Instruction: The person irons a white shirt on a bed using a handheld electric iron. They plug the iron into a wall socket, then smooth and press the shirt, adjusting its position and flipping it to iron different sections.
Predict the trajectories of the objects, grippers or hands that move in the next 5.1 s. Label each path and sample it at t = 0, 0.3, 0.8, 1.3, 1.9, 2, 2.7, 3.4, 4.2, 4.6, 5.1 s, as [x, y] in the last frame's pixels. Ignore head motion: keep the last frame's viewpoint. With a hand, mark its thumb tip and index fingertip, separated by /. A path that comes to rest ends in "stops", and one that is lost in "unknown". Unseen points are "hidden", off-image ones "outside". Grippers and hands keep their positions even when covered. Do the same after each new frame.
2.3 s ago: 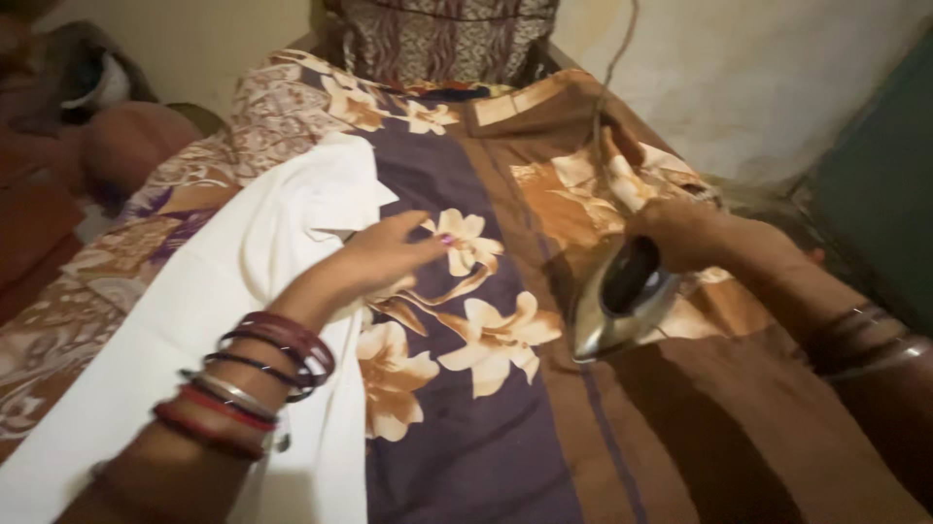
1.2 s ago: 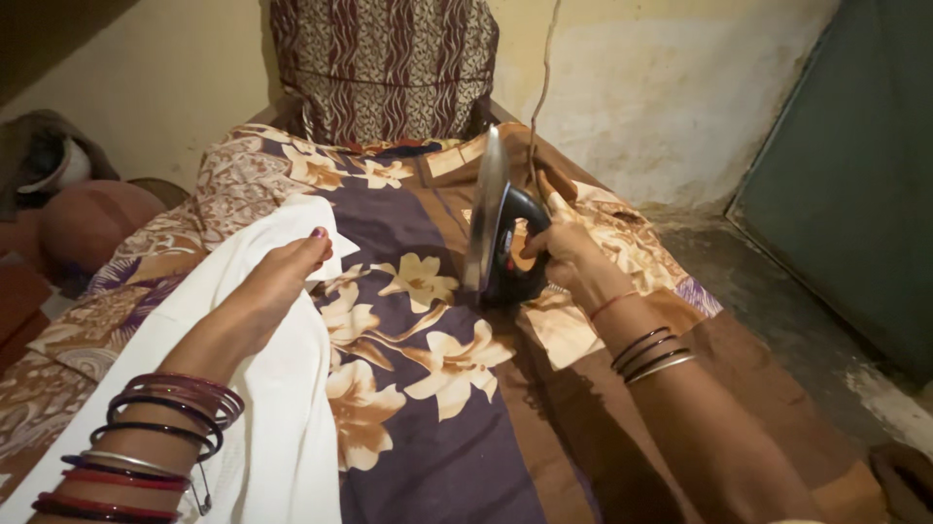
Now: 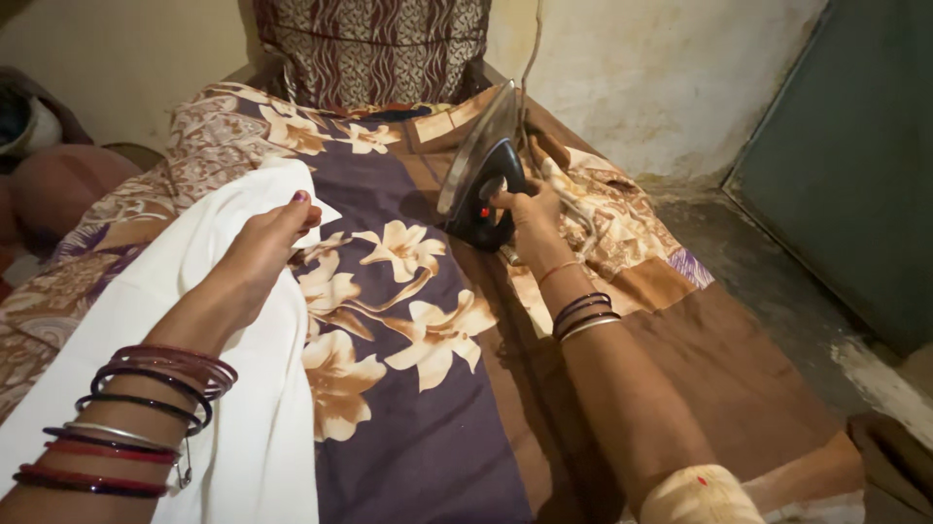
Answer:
white button-up shirt: [219, 342] [219, 342] [222, 355] [240, 334] [253, 322] [250, 316] [244, 299] [231, 306] [117, 292] outside outside
left hand: [297, 198]/[321, 220] [290, 191]/[311, 209] [272, 227]/[240, 193] [276, 236]/[233, 221] [270, 244]/[239, 206] [267, 243]/[244, 203] [283, 228]/[254, 199] [257, 211]/[260, 203] [162, 140]/[167, 107] outside outside
right hand: [495, 200]/[510, 183] [515, 179]/[567, 155] [304, 248]/[329, 186] [274, 257]/[282, 214] [278, 260]/[282, 224] [279, 261]/[281, 226] [259, 260]/[257, 215] [268, 271]/[259, 213] [259, 169]/[260, 132] [294, 95]/[276, 57] outside

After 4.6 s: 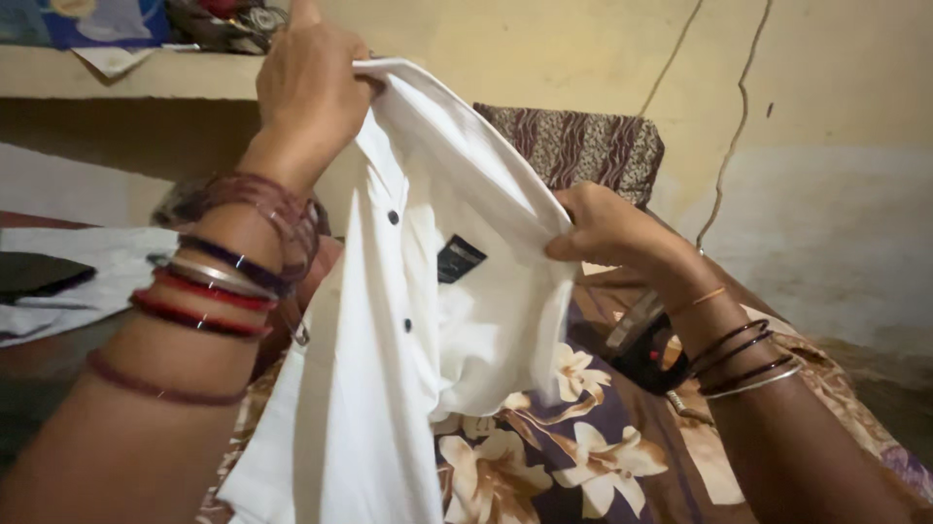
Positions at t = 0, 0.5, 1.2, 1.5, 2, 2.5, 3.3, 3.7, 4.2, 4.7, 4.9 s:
white button-up shirt: [401, 313] [387, 282] [417, 311] [477, 377] [464, 417] [457, 459] [438, 465] [424, 452] [368, 408] [397, 422] [397, 422]
left hand: [369, 87]/[362, 68] [314, 35]/[326, 41] [392, 129]/[386, 131] [456, 225]/[457, 231] [493, 326]/[477, 302] [477, 344]/[499, 328] [442, 312]/[431, 303] [395, 402]/[386, 384] [297, 317]/[270, 285] [359, 309]/[331, 266] [455, 356]/[433, 312]
right hand: [551, 252]/[541, 223] [555, 181]/[551, 183] [553, 319]/[537, 342] [577, 386]/[578, 394] [590, 443]/[583, 403] [674, 446]/[675, 448] [466, 311]/[466, 307] [502, 244]/[502, 242] [536, 231]/[540, 233] [463, 317]/[455, 274] [503, 362]/[512, 324]

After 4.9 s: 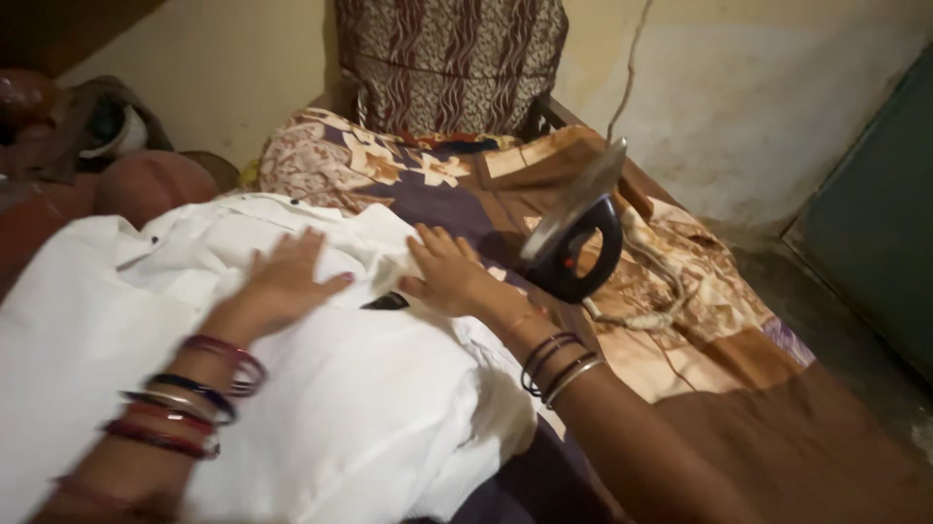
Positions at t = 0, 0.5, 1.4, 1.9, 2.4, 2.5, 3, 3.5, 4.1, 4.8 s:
black and silver electric iron: [576, 233] [576, 233] [576, 233] [576, 233] [576, 233] [576, 233] [576, 233] [576, 233] [576, 233] [548, 228]
white button-up shirt: [270, 371] [261, 382] [303, 388] [337, 376] [332, 379] [336, 377] [309, 373] [305, 382] [302, 367] [302, 367]
left hand: [347, 282]/[315, 233] [418, 340]/[397, 285] [435, 294]/[428, 285] [389, 235]/[380, 226] [401, 247]/[383, 224] [404, 240]/[389, 222] [443, 255]/[404, 221] [451, 287]/[420, 261] [465, 302]/[425, 265] [404, 276]/[401, 259]
right hand: [404, 283]/[411, 238] [500, 315]/[499, 306] [459, 341]/[470, 291] [411, 368]/[427, 313] [410, 366]/[428, 315] [409, 368]/[428, 317] [439, 339]/[468, 298] [456, 345]/[469, 320] [621, 281]/[670, 249] [562, 231]/[581, 218]

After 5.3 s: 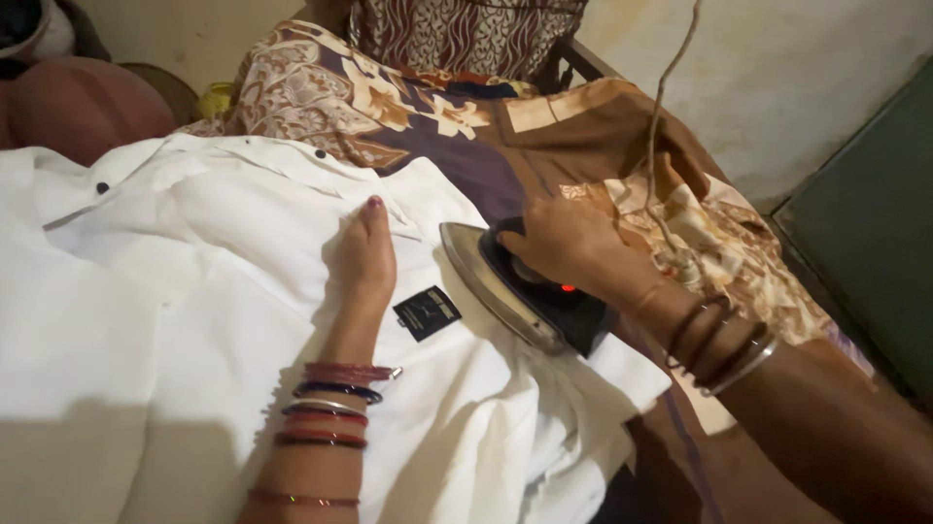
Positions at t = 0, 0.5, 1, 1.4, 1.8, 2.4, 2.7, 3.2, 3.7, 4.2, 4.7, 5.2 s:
black and silver electric iron: [525, 288] [490, 263] [516, 278] [477, 236] [604, 334] [463, 220] [559, 339] [465, 217] [568, 349] [476, 226] [534, 309] [505, 252]
left hand: [376, 201]/[380, 210] [371, 201]/[376, 206] [355, 193]/[361, 207] [351, 192]/[361, 207] [358, 189]/[362, 205] [362, 192]/[365, 200] [353, 190]/[357, 200] [352, 193]/[363, 208] [328, 184]/[341, 192] [324, 182]/[328, 196] [326, 183]/[331, 197] [338, 186]/[340, 199]
right hand: [501, 240]/[541, 236] [460, 213]/[494, 207] [488, 235]/[521, 227] [450, 193]/[476, 187] [573, 298]/[584, 262] [443, 179]/[469, 175] [532, 298]/[549, 272] [441, 176]/[469, 169] [537, 306]/[560, 280] [454, 184]/[481, 174] [510, 272]/[529, 251] [485, 215]/[514, 199]

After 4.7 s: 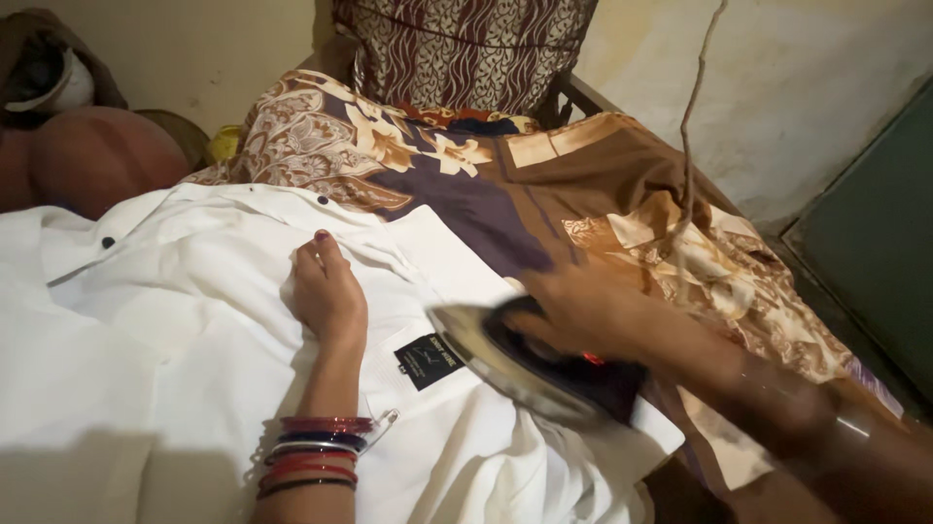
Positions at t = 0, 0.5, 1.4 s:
black and silver electric iron: [542, 361] [509, 298] [522, 354]
right hand: [515, 322]/[534, 297] [487, 260]/[516, 241] [488, 304]/[521, 306]

